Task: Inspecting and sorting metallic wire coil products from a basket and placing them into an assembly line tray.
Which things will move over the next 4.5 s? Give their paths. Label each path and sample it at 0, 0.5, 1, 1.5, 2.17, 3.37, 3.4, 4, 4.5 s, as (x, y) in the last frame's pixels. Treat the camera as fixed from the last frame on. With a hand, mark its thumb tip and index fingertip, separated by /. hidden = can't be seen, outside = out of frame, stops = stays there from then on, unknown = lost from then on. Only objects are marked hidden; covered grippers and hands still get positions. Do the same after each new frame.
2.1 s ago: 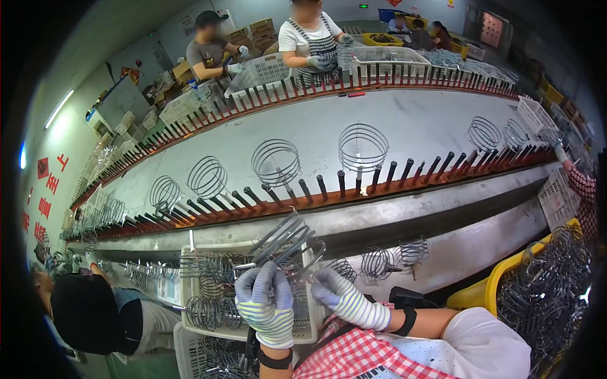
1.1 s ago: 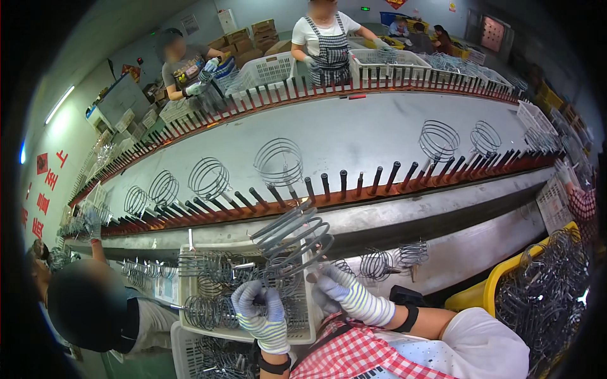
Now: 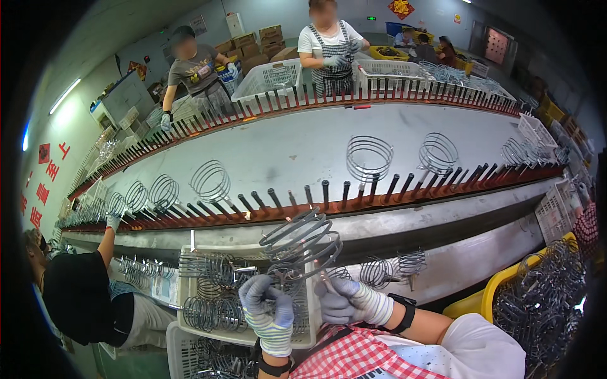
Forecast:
metal wire coil with stem: (302, 246) (238, 263) (224, 256) (407, 160) (322, 153) (263, 174) stops
metal wire coil with stem: hidden hidden hidden hidden (241, 317) (256, 294) (259, 295) (328, 275) (390, 247)
left hand: (286, 295)/(268, 280) (262, 301)/(243, 281) (233, 301)/(212, 277) (210, 320)/(198, 307) (212, 320)/(209, 315) (236, 286)/(234, 278) (237, 287)/(235, 279) (282, 295)/(274, 280) (403, 294)/(398, 282)
right hand: (338, 280)/(316, 295) (305, 289)/(288, 306) (289, 288)/(272, 304) (379, 173)/(376, 171) (323, 181)/(327, 178) (309, 265)/(305, 246) (313, 270)/(306, 251) (368, 298)/(355, 294) (420, 278)/(408, 291)

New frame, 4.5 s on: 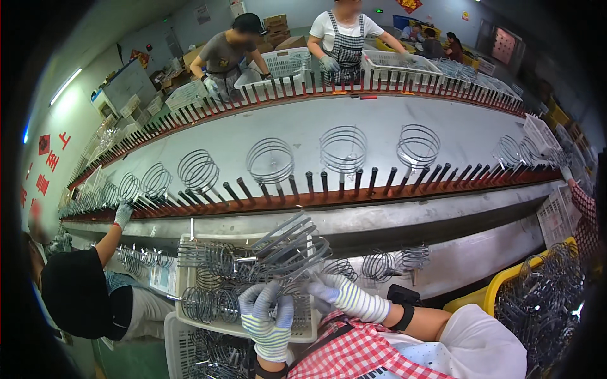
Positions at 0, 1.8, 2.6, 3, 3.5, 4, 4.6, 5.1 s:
metal wire coil with stem: (290, 248) (506, 226) (568, 172) (547, 157) (546, 150) (537, 150) (523, 155) (533, 156)
left hand: (284, 298)/(273, 285) (471, 272)/(471, 263) (419, 328)/(404, 326) (427, 323)/(413, 322) (420, 325)/(409, 322) (400, 324)/(390, 321) (426, 309)/(420, 301) (421, 311)/(416, 306)
right hand: (313, 286)/(305, 296) (460, 276)/(450, 263) (521, 174)/(525, 161) (516, 161)/(514, 163) (508, 163)/(508, 167) (494, 166)/(496, 165) (467, 172)/(464, 166) (455, 196)/(453, 187)

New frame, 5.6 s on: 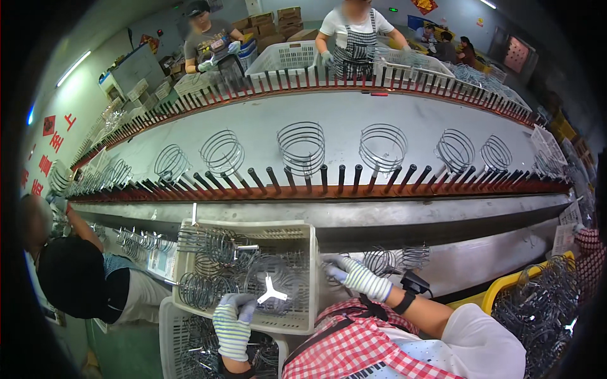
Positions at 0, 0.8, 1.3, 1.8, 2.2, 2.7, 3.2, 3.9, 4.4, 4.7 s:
metal wire coil with stem: (272, 282) (307, 271) (324, 254) (340, 237) (467, 191) (487, 193) (514, 214) (528, 169) (489, 150) (485, 150)
left hand: (250, 307)/(249, 303) (168, 283)/(168, 276) (169, 285)/(172, 281) (121, 194)/(124, 186) (148, 240)/(147, 233) (210, 324)/(204, 317) (251, 342)/(241, 333) (264, 360)/(254, 351) (281, 376)/(269, 367) (300, 357)/(293, 352)
right hand: (328, 272)/(323, 259) (324, 302)/(317, 297) (348, 272)/(343, 294) (361, 272)/(347, 281) (447, 210)/(441, 198) (465, 195)/(460, 195) (496, 203)/(494, 205) (511, 172)/(514, 171) (479, 165)/(480, 165) (481, 171)/(484, 166)

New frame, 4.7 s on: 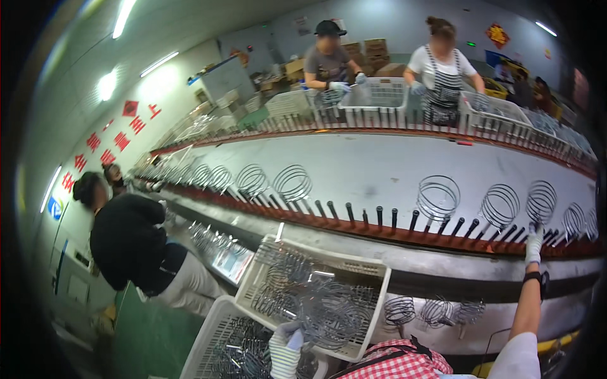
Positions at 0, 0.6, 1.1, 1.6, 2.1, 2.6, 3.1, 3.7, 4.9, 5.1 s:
metal wire coil with stem: (541, 202) (517, 198) (505, 191) (466, 191) (428, 187) (407, 181) (560, 224) (508, 189) (426, 188) (426, 188)
metal wire coil with stem: (330, 319) (335, 317) (325, 312) (312, 308) (299, 307) hidden hidden (280, 284) (402, 278) (423, 278)
left hand: (300, 331)/(299, 327) (306, 330)/(306, 327) (303, 325)/(305, 322) (296, 324)/(298, 318) (288, 327)/(290, 318) (289, 326)/(296, 316) (237, 186)/(247, 187) (206, 180)/(216, 179) (288, 265)/(290, 265) (274, 262)/(275, 264)
right hand: (532, 224)/(537, 219) (501, 219)/(502, 214) (486, 216)/(490, 211) (451, 218)/(450, 209) (415, 209)/(419, 200) (378, 220)/(379, 204) (537, 223)/(532, 226) (491, 210)/(495, 211) (385, 316)/(381, 316) (406, 315)/(401, 313)

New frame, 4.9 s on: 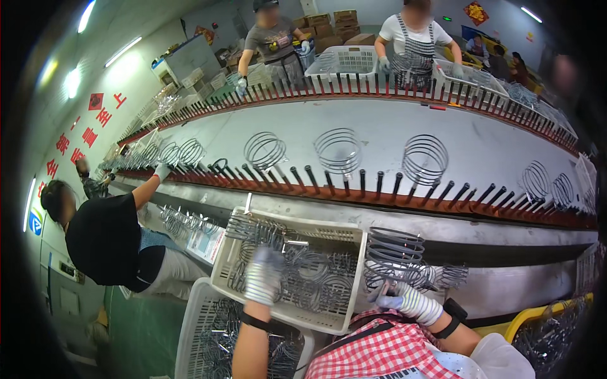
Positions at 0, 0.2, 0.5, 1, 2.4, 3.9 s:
metal wire coil with stem: (394, 258) (429, 256) (461, 249) (462, 248) (541, 210) (408, 152)
left hand: (265, 250)/(268, 250) (249, 245)/(251, 247) (238, 249)/(237, 247) (216, 248)/(219, 246) (237, 289)/(243, 286) (231, 272)/(235, 275)
right hand: (379, 301)/(374, 300) (400, 297)/(394, 295) (407, 297)/(398, 294) (412, 294)/(403, 283) (514, 206)/(515, 204) (395, 175)/(399, 175)

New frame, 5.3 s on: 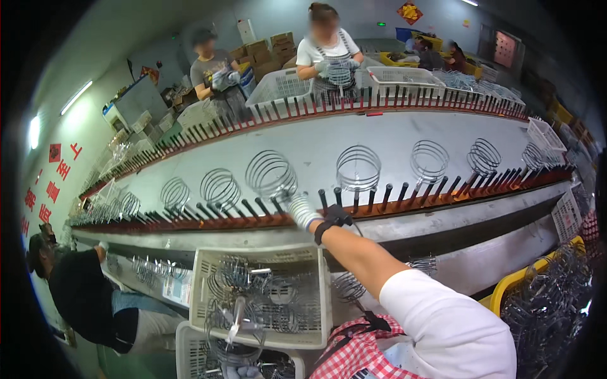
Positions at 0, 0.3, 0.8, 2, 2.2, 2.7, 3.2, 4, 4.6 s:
metal wire coil with stem: (271, 175) (234, 190) (494, 186) (402, 161) (351, 167) stops
metal wire coil with stem: (234, 332) hidden hidden (239, 282) (248, 284) (269, 292) (352, 254) (428, 225) (494, 171)
left hand: (229, 368)/(231, 360) (223, 366)/(230, 370) (228, 337)/(236, 339) (220, 311)/(224, 308) (232, 309)/(240, 306) (253, 295)/(260, 294) (227, 281)/(227, 275) (260, 272)/(260, 267) (305, 271)/(300, 267)
right hand: (290, 208)/(291, 199) (246, 222)/(239, 213) (456, 190)/(460, 182) (392, 192)/(398, 191) (328, 245)/(321, 250) (315, 297)/(313, 294) (393, 268)/(372, 278) (435, 263)/(422, 264) (475, 180)/(474, 177)

